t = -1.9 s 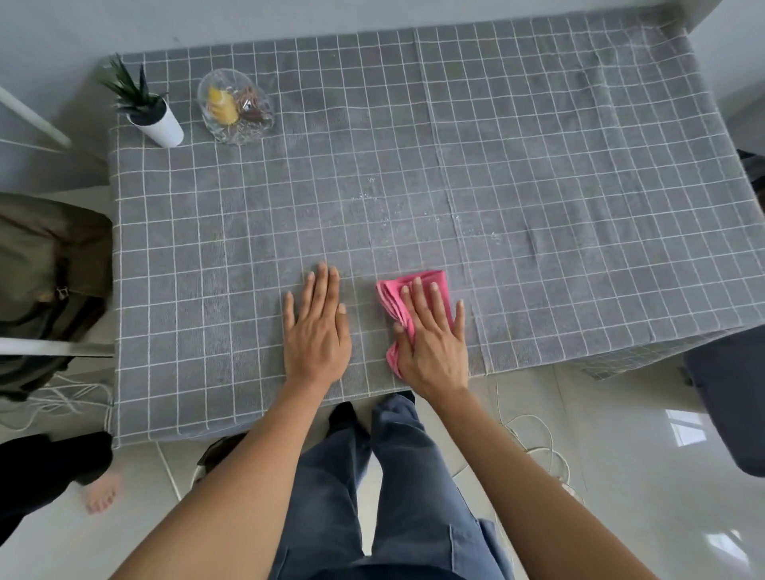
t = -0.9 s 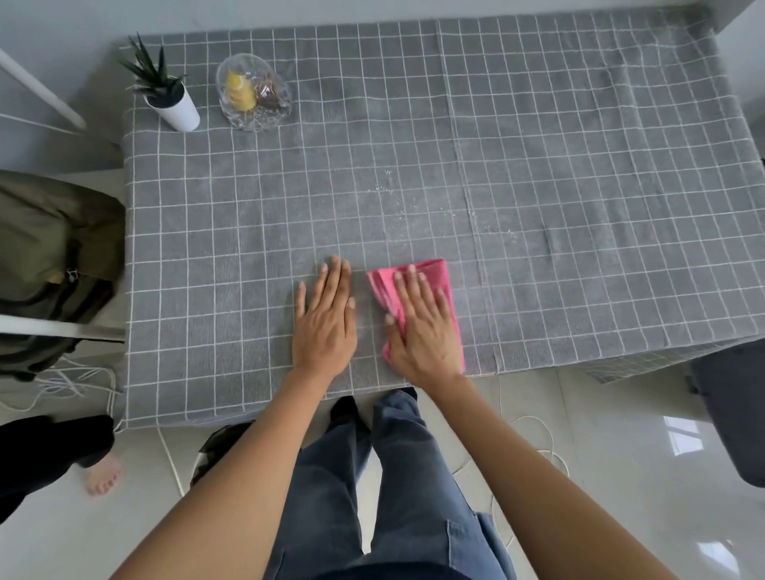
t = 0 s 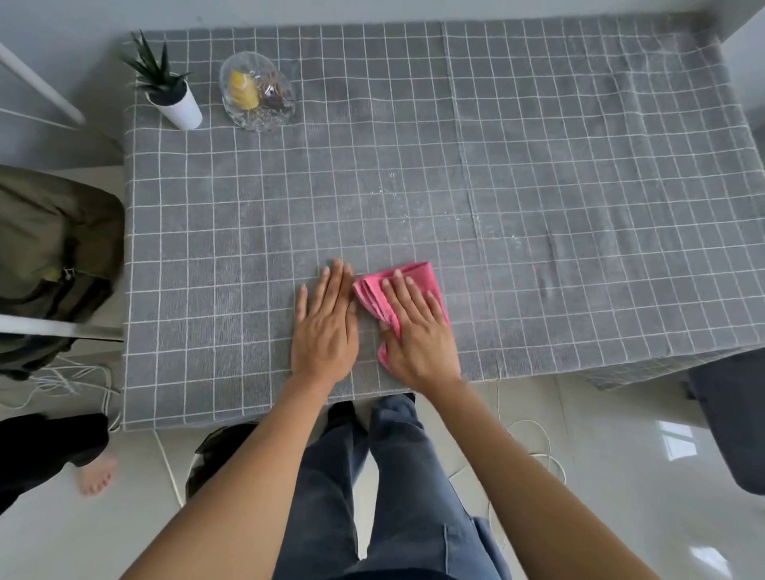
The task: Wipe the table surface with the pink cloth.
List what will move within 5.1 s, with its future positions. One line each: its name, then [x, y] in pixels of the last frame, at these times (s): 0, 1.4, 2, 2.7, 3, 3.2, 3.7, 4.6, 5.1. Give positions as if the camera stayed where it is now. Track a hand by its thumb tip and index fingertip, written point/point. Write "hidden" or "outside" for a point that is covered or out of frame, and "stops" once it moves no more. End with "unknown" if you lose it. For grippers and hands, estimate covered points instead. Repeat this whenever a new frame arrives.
pink cloth: [404, 311] [380, 249] [398, 240] [420, 196] [382, 213] [425, 186] [427, 185] [325, 228] [406, 207]
left hand: [350, 305]/[342, 268] [319, 215]/[308, 180] [318, 212]/[307, 179] [317, 213]/[307, 179] [316, 213]/[305, 179] [316, 213]/[306, 178] [316, 212]/[306, 179] [250, 213]/[240, 181] [250, 214]/[238, 181]
right hand: [384, 326]/[388, 283] [359, 258]/[364, 216] [378, 248]/[383, 206] [404, 205]/[411, 163] [365, 220]/[368, 175] [406, 195]/[418, 150] [406, 193]/[419, 150] [306, 229]/[313, 187] [385, 202]/[403, 168]

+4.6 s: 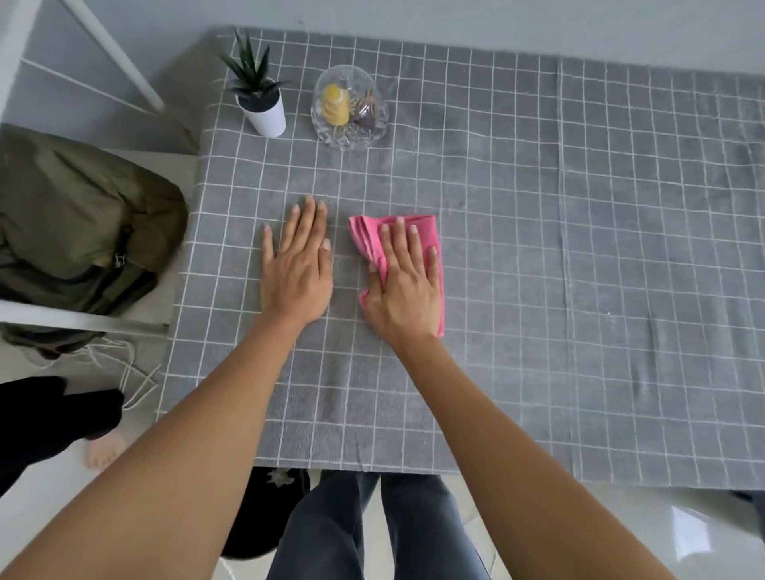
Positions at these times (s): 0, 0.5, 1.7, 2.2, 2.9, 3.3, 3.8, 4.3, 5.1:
pink cloth: [399, 269] [492, 260] [507, 319] [551, 324] [590, 329] [589, 332] [641, 334] [661, 340] [558, 316]
left hand: [321, 239]/[315, 202] [320, 240]/[313, 202] [390, 300]/[380, 259] [486, 313]/[473, 273] stops
right hand: [379, 268]/[393, 222] [469, 250]/[496, 217] [494, 331]/[498, 280] [534, 337]/[540, 287] [575, 343]/[584, 290] [560, 338]/[601, 295] [618, 328]/[647, 293] [643, 335]/[664, 297] [539, 314]/[551, 269]

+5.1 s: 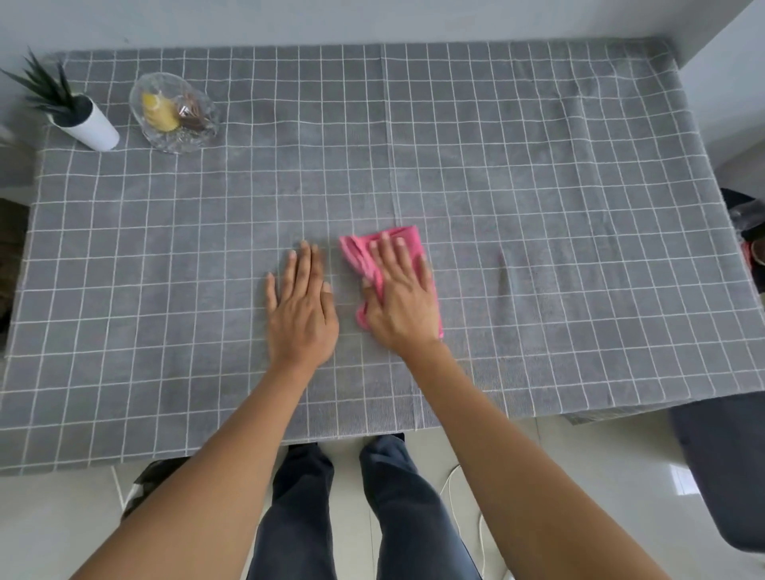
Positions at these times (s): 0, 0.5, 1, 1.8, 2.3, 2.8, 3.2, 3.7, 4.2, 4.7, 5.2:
pink cloth: [392, 279] [460, 235] [469, 212] [455, 242] [501, 291] [481, 323] [371, 360] [378, 359] [430, 354] [239, 379] [380, 371]
left hand: [321, 287]/[311, 249] [320, 285]/[308, 248] [320, 286]/[307, 249] [320, 286]/[309, 248] [321, 286]/[309, 248] [321, 285]/[310, 249] [269, 357]/[261, 316] [268, 358]/[261, 315] [267, 359]/[262, 315] [131, 368]/[126, 326] [130, 369]/[122, 327]
right hand: [371, 279]/[380, 236] [440, 227]/[463, 199] [450, 207]/[470, 176] [432, 241]/[460, 207] [482, 289]/[503, 254] [458, 332]/[471, 282] [344, 372]/[368, 317] [353, 364]/[385, 319] [408, 346]/[440, 314] [208, 386]/[237, 331] [360, 372]/[384, 331]

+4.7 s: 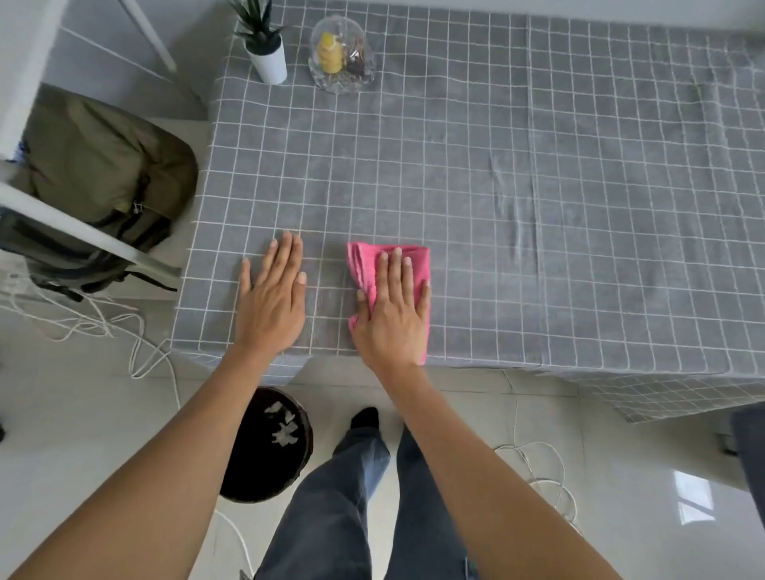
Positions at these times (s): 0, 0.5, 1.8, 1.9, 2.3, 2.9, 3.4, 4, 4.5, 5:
pink cloth: [390, 295] [516, 307] [438, 274] [405, 272] [531, 270] [480, 245] [621, 239] [464, 195] [615, 197] [572, 250]
left hand: [298, 272]/[293, 237] [295, 273]/[290, 236] [297, 274]/[291, 237] [299, 274]/[290, 237] [386, 242]/[380, 207] [412, 227]/[407, 194] [412, 227]/[406, 193] [401, 218]/[392, 185] [399, 217]/[393, 185] [465, 233]/[455, 199]
right hand: [364, 296]/[390, 253] [499, 304]/[522, 271] [414, 273]/[442, 235] [384, 271]/[402, 228] [513, 266]/[530, 232] [461, 239]/[476, 204] [605, 231]/[632, 208] [442, 198]/[452, 159] [590, 199]/[621, 165] [554, 248]/[564, 213]

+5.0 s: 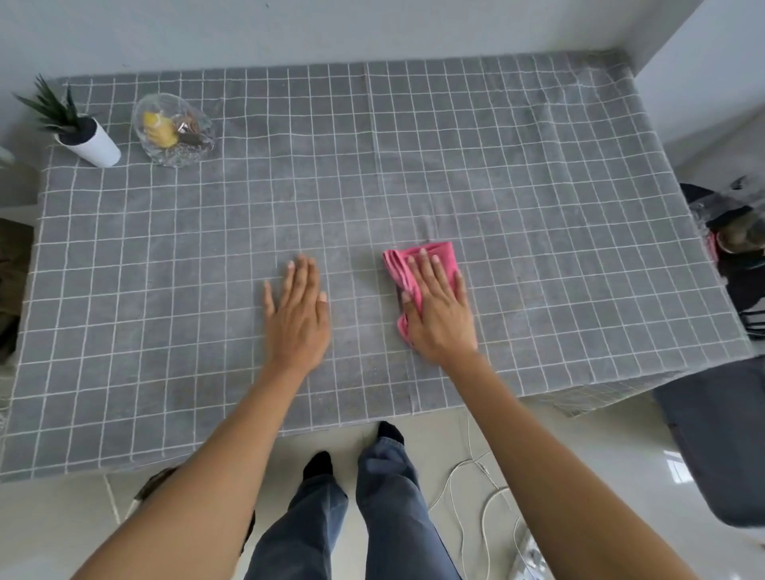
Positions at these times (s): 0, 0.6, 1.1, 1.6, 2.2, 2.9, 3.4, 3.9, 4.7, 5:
pink cloth: [427, 291] [578, 293] [494, 312] [445, 318] [449, 319] [452, 314] [456, 303] [571, 278] [597, 312] [589, 317]
left hand: [317, 292]/[305, 258] [395, 295]/[386, 261] [401, 319]/[385, 283] [375, 359]/[350, 317] [439, 374]/[443, 323] [477, 370]/[447, 307] [432, 321]/[442, 269] [545, 275]/[544, 240] [571, 351]/[594, 312] [565, 406]/[574, 360]
right hand: [407, 293]/[415, 254] [561, 289]/[578, 258] [480, 309]/[483, 270] [426, 333]/[444, 286] [478, 360]/[477, 312] [504, 340]/[484, 313] [525, 330]/[497, 295] [641, 275]/[606, 235] [647, 379]/[620, 332] [642, 374]/[629, 325]

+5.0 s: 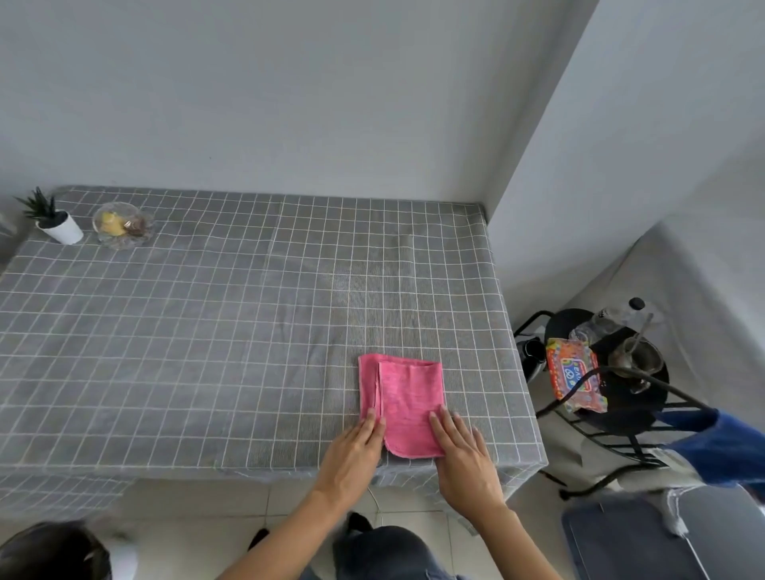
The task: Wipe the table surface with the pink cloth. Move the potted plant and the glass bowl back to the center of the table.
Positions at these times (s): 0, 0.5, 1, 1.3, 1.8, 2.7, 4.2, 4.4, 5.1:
pink cloth: [403, 404] [403, 405] [406, 404] [405, 404] [393, 397] [393, 399] [306, 374] [306, 374] hidden
left hand: [369, 487]/[384, 442] [357, 458]/[367, 426] [382, 368]/[376, 356] [378, 370]/[377, 370] [357, 360]/[359, 349] [384, 393]/[373, 359] outside outside [37, 245]/[11, 223]
right hand: [442, 464]/[433, 416] [432, 393]/[429, 365] [432, 368]/[426, 361] [434, 367]/[433, 368] [419, 359]/[421, 347] [404, 391]/[411, 360] [97, 329]/[107, 293] [108, 291]/[115, 258] [95, 235]/[122, 194]

